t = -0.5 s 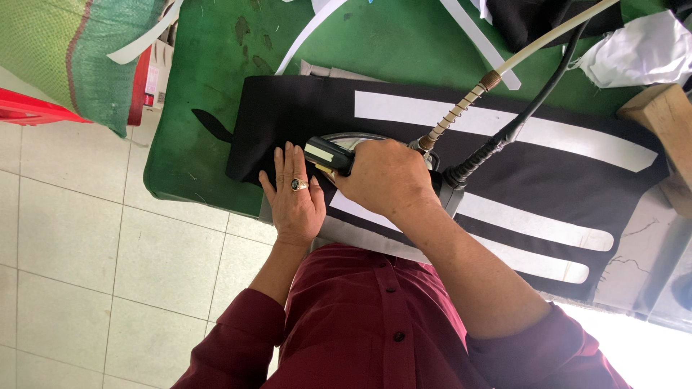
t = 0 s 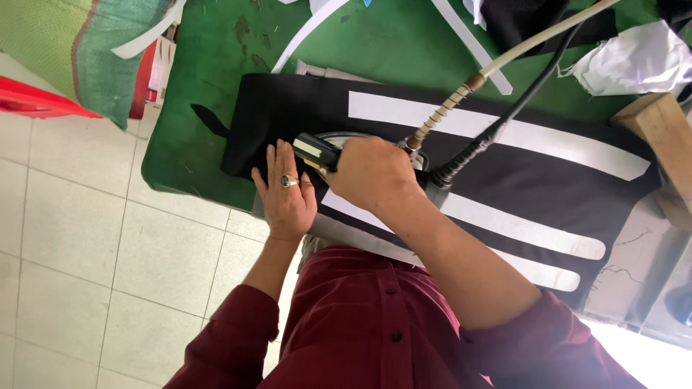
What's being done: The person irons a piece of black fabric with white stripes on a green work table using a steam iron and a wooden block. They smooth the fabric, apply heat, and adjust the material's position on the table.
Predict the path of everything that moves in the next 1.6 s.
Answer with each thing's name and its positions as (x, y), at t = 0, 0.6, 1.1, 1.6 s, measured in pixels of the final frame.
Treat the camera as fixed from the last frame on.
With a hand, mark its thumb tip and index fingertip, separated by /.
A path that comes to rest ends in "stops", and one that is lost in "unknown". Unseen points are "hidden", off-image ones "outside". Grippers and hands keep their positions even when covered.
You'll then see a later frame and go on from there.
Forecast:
steam iron with black handle: (375, 166) (404, 196) (434, 209) (402, 196)
left hand: (304, 175)/(287, 146) (304, 178)/(282, 149) (305, 178)/(284, 148) (334, 195)/(296, 170)
right hand: (332, 177)/(352, 169) (378, 201)/(384, 198) (404, 225)/(427, 215) (380, 209)/(403, 202)

